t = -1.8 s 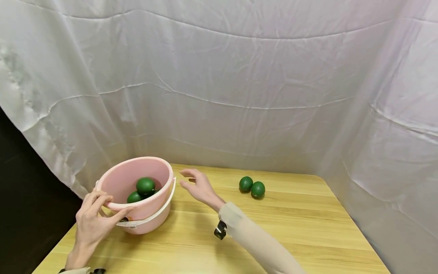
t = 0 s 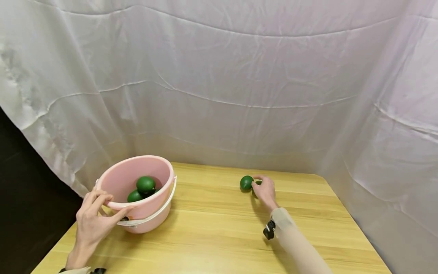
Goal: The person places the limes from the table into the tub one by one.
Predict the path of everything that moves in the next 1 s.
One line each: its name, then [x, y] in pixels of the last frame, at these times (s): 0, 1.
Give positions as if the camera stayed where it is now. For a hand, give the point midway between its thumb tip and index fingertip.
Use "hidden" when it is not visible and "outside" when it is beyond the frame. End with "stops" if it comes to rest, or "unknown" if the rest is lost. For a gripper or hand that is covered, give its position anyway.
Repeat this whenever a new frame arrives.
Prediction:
right hand: [254, 179] [257, 188]

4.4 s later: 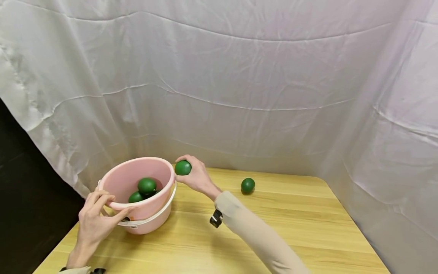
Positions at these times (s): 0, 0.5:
green lime: [183, 168] [172, 166]

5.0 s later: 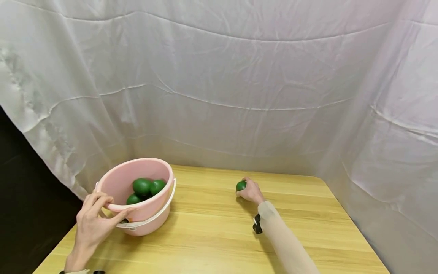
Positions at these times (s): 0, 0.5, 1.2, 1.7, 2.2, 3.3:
green lime: [242, 186] [235, 176] [218, 169] [201, 168] [187, 168] [152, 172]
right hand: [240, 186] [233, 176] [211, 170] [194, 169] [181, 169] [149, 173]

